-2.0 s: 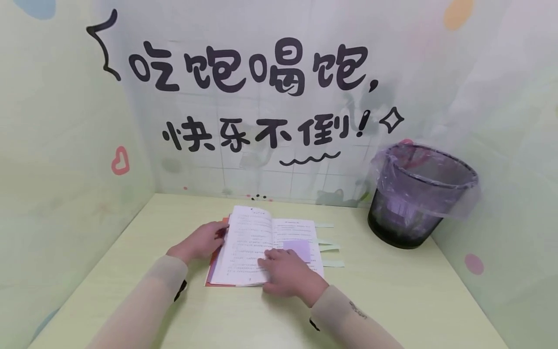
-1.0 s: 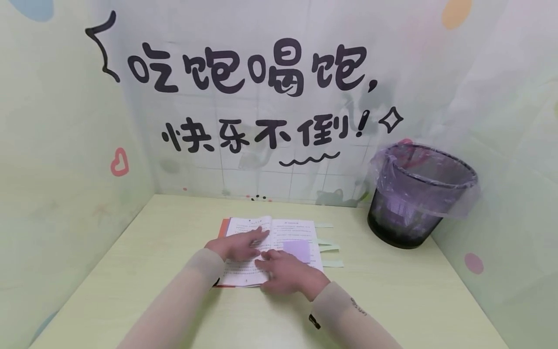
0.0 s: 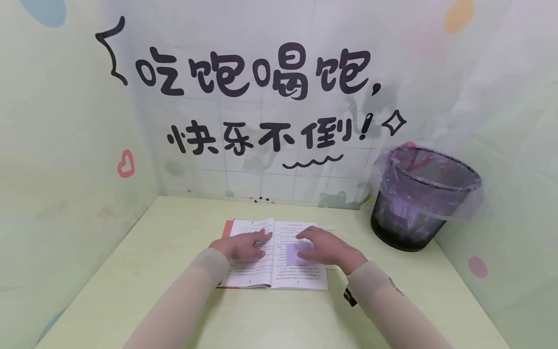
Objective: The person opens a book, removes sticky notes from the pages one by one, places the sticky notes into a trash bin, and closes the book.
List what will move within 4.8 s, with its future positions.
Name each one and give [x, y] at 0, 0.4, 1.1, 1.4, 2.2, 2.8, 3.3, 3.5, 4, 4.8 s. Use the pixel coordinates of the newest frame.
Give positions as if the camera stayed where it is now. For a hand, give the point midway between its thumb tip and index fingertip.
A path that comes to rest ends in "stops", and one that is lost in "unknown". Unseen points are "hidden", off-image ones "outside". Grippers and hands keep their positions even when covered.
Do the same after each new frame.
purple square sticky note: [299, 254] [299, 254] [297, 253] [297, 253] [299, 240] [312, 226] [358, 176] [385, 161] [430, 158] hidden
right hand: [289, 247] [297, 258] [297, 256] [297, 254] [302, 242] [315, 228] [362, 183] [390, 168] [435, 166] [386, 174]

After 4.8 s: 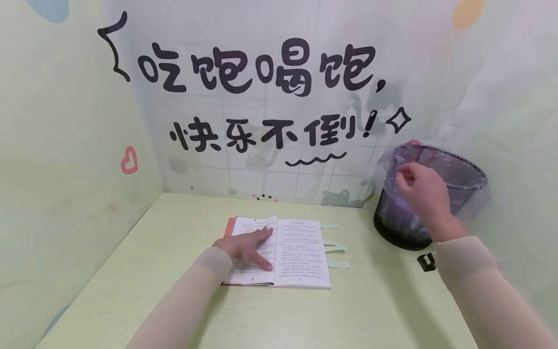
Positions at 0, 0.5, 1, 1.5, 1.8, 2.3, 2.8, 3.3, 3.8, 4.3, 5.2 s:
pale green sticky tab: [330, 243] [330, 243] [330, 243] [327, 242] [326, 240] [331, 232] [345, 204] [401, 158] hidden hidden hidden
right hand: [390, 172] [339, 206] [319, 236] [319, 243] [320, 242] [327, 232] [342, 204] [399, 158] [428, 165] [386, 178] [321, 237]

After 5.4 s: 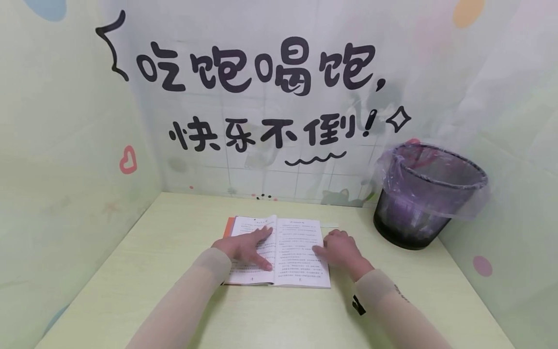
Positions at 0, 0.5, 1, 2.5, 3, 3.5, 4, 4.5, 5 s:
right hand: [313, 246] [312, 237] [300, 232] [263, 255] [261, 256] [261, 256] [267, 252] [297, 240] [323, 236]

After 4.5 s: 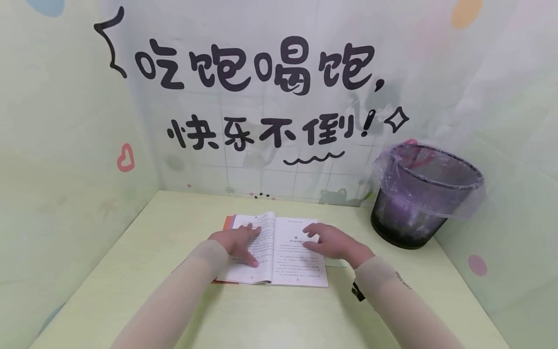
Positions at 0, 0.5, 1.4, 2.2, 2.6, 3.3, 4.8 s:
right hand: [295, 239] [321, 236] [318, 251] [279, 250] [265, 253] [266, 257] [268, 258]

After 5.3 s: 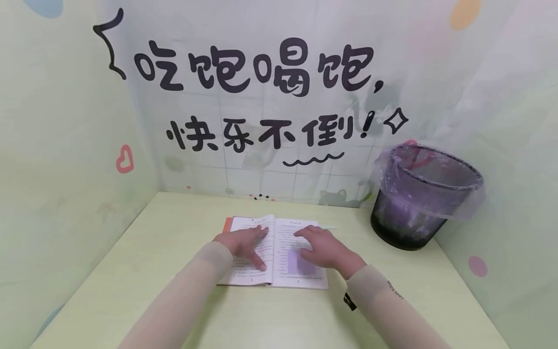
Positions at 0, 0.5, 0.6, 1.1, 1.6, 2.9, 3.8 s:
purple square sticky note: [301, 262] [301, 262] [301, 262] [301, 261] [297, 258] [330, 217] [428, 156]
right hand: [290, 243] [303, 264] [302, 264] [302, 264] [294, 259] [328, 221] [429, 161]

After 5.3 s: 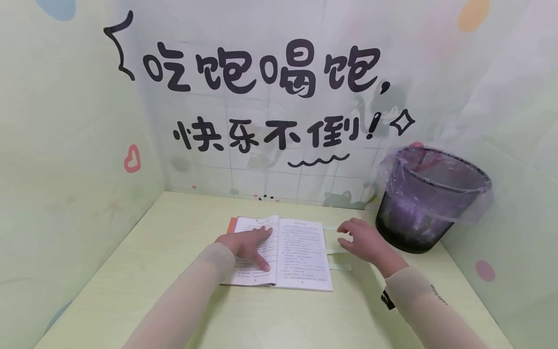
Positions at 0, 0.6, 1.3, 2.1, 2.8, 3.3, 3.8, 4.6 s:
pale green sticky tab: [337, 251] [332, 252] [332, 246] [350, 219] [430, 156] hidden hidden hidden
right hand: [332, 236] [329, 252] [330, 248] [345, 222] [424, 160] [438, 169] [391, 182] [319, 254]

